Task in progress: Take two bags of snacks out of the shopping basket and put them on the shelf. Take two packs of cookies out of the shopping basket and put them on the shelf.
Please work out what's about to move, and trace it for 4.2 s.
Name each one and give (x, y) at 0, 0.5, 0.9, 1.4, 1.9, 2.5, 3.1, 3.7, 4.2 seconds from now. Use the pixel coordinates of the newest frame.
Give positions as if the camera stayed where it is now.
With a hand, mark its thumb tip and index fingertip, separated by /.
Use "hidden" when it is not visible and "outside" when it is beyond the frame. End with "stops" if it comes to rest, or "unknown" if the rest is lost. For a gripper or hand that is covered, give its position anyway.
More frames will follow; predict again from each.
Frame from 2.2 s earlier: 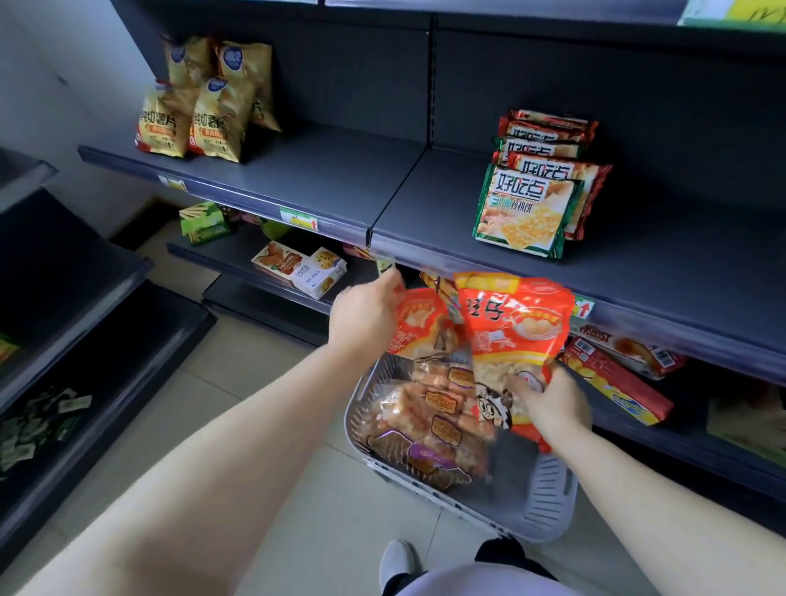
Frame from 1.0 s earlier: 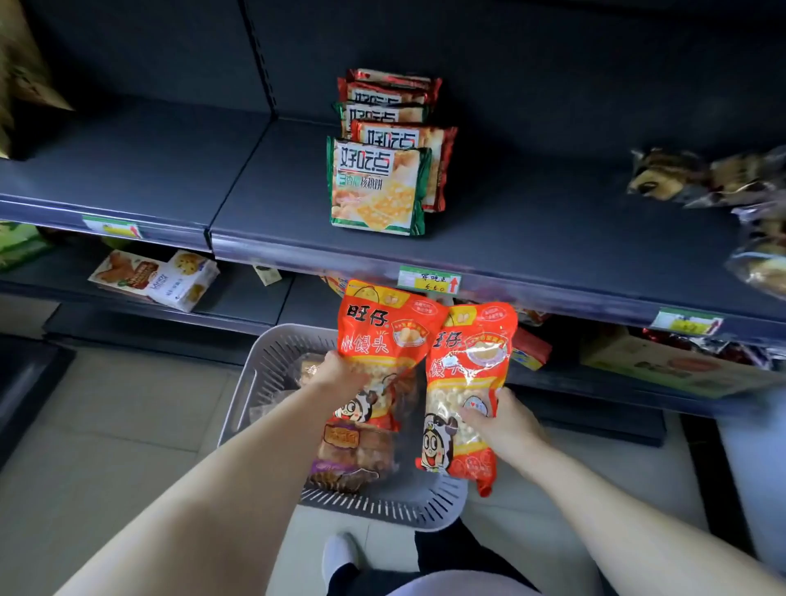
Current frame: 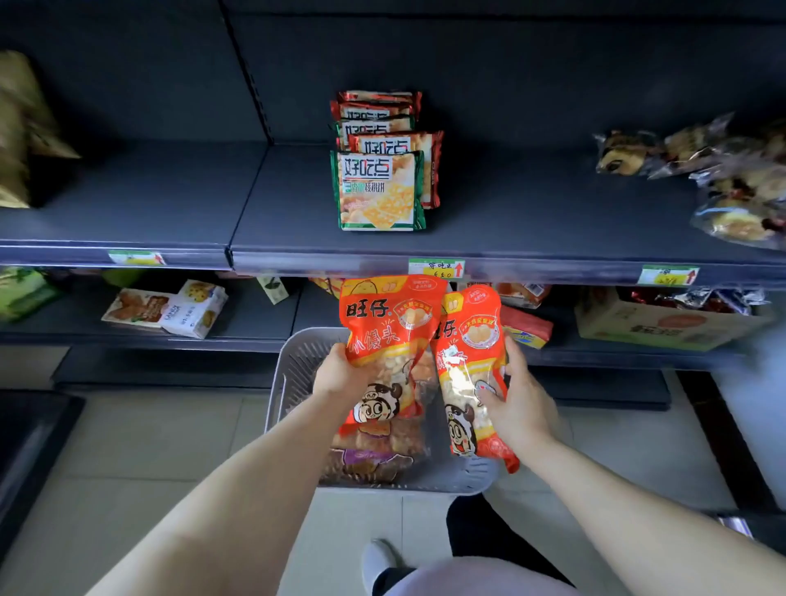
red Wangzai snack bag: (386, 350) (436, 350) (655, 389) outside hidden outside outside outside outside
red Wangzai snack bag: (473, 372) (587, 430) outside hidden hidden hidden outside outside outside
left hand: (379, 359)/(361, 355) (420, 356)/(401, 343) (618, 383)/(579, 367) outside outside outside outside outside outside
right hand: (482, 385)/(510, 332) (564, 402)/(615, 347) outside outside unknown

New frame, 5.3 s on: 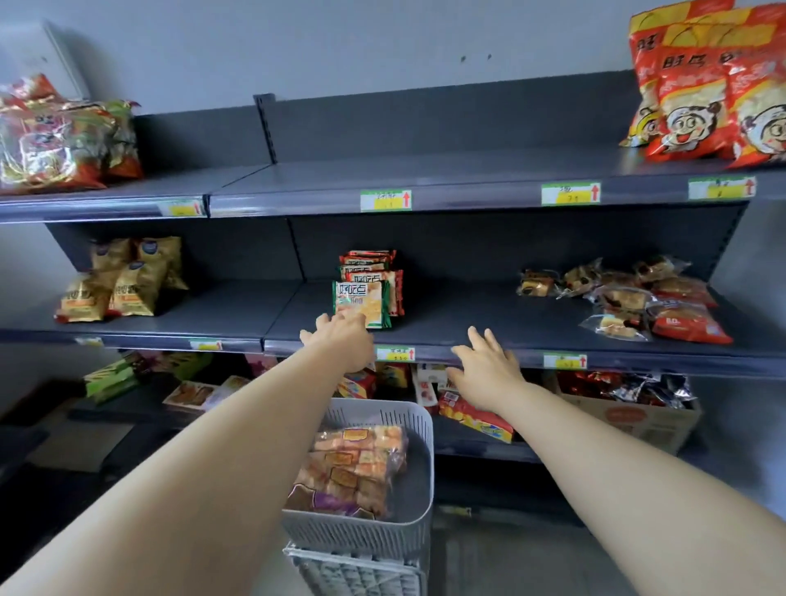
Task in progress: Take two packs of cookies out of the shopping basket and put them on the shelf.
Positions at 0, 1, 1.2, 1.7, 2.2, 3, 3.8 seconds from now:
clear cookie pack with purple label: (336, 494) (336, 494) (336, 494) (336, 494) (336, 494) (337, 425) (359, 422)
left hand: (365, 336)/(359, 319) (281, 448)/(278, 449) (285, 465)/(284, 451) (296, 468)/(297, 440) (304, 479)/(306, 455) (331, 391)/(335, 365) (299, 385)/(293, 382)
right hand: (449, 364)/(453, 345) (352, 446)/(356, 439) (361, 442)/(365, 437) (375, 456)/(377, 451) (380, 472)/(386, 465) (330, 423)/(361, 380) (369, 387)/(380, 396)

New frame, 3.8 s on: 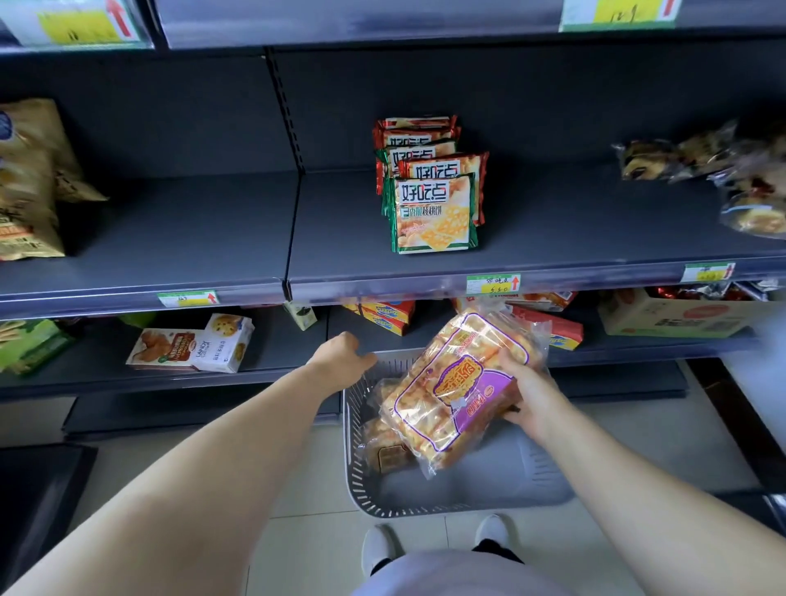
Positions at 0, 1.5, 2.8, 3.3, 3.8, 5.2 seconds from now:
clear cookie pack with purple label: (461, 383) (443, 465) outside outside outside outside
left hand: (374, 352)/(353, 342) (382, 501)/(372, 459) outside outside outside outside
right hand: (492, 349)/(498, 354) (526, 536)/(545, 451) (59, 348)/(86, 205) outside outside outside

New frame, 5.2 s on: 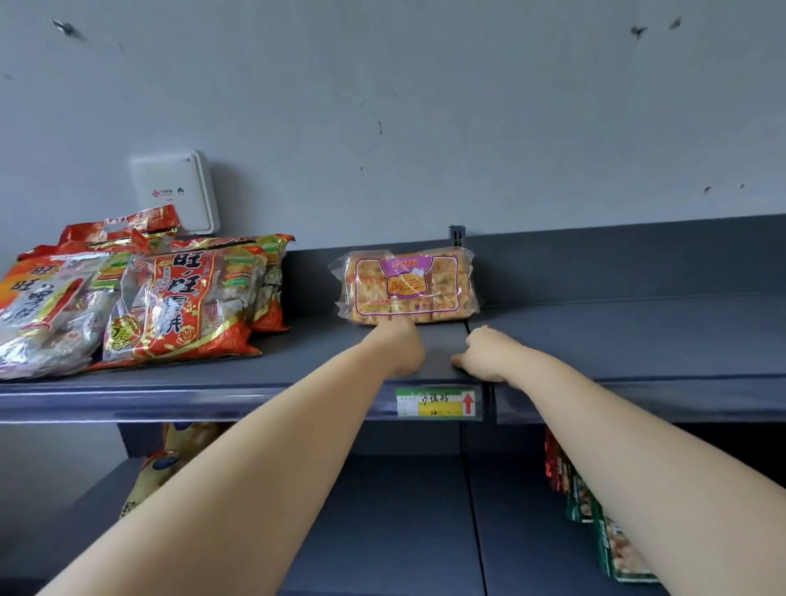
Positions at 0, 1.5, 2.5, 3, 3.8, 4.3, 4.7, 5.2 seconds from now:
left hand: (403, 338)/(401, 337) outside outside outside outside outside outside outside
right hand: (452, 353)/(469, 359) outside outside outside outside outside outside outside

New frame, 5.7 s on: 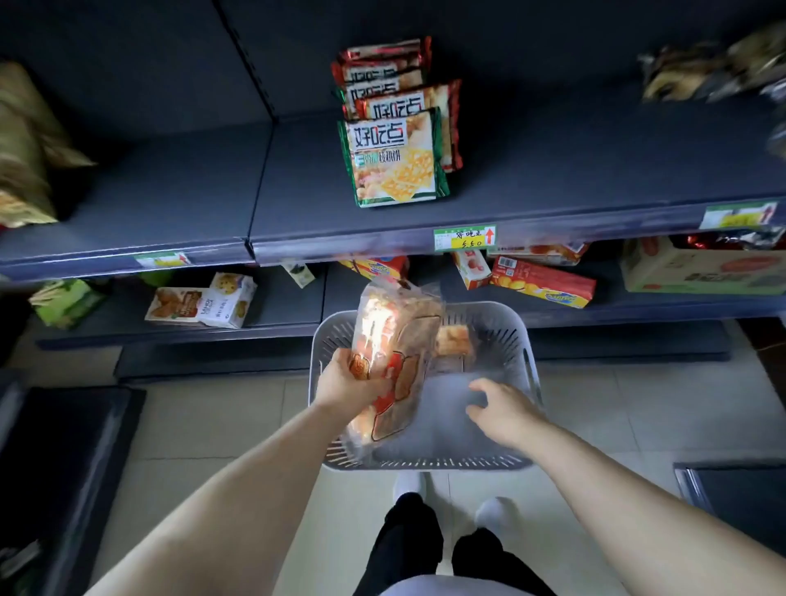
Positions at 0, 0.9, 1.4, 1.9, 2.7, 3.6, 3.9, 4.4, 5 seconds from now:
clear cookie pack with red label: (391, 362) (395, 339) (406, 361) (418, 363) (323, 380) outside outside outside outside
left hand: (391, 384)/(363, 361) (401, 362)/(388, 356) (400, 399)/(392, 336) (390, 355)/(344, 304) (235, 431)/(224, 438) outside outside outside outside
right hand: (468, 400)/(469, 377) (458, 378)/(504, 341) (454, 377)/(483, 267) (462, 353)/(481, 318) (372, 374)/(410, 349) outside outside outside outside

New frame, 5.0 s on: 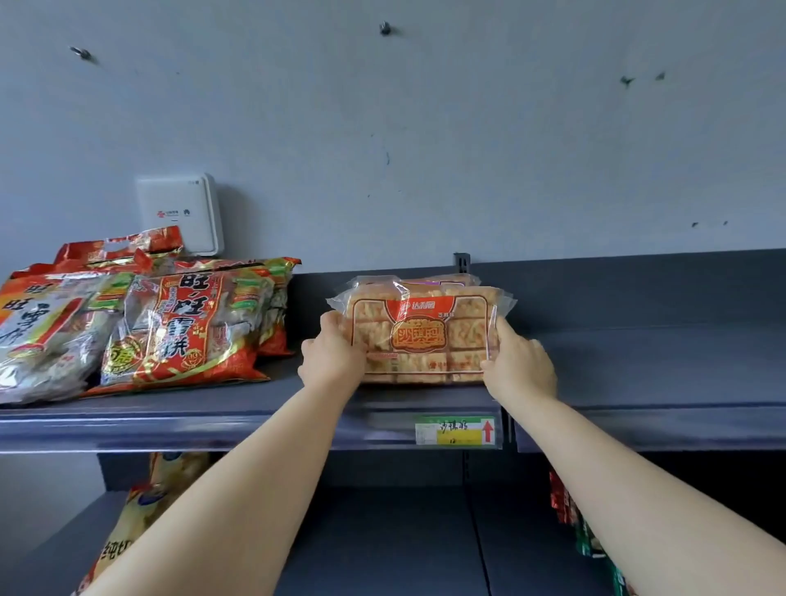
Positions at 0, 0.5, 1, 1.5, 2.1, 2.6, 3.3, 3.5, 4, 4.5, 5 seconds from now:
clear cookie pack with red label: (420, 333) (424, 323) (427, 320) (408, 314) (408, 314) (408, 314) hidden hidden hidden hidden hidden
left hand: (358, 338)/(338, 318) (355, 354)/(339, 305) (380, 343)/(384, 320) (534, 416)/(529, 378) outside outside outside outside outside outside outside
right hand: (485, 356)/(493, 318) (458, 365)/(455, 341) (475, 343)/(473, 326) (670, 480)/(664, 425) outside outside outside outside outside outside outside

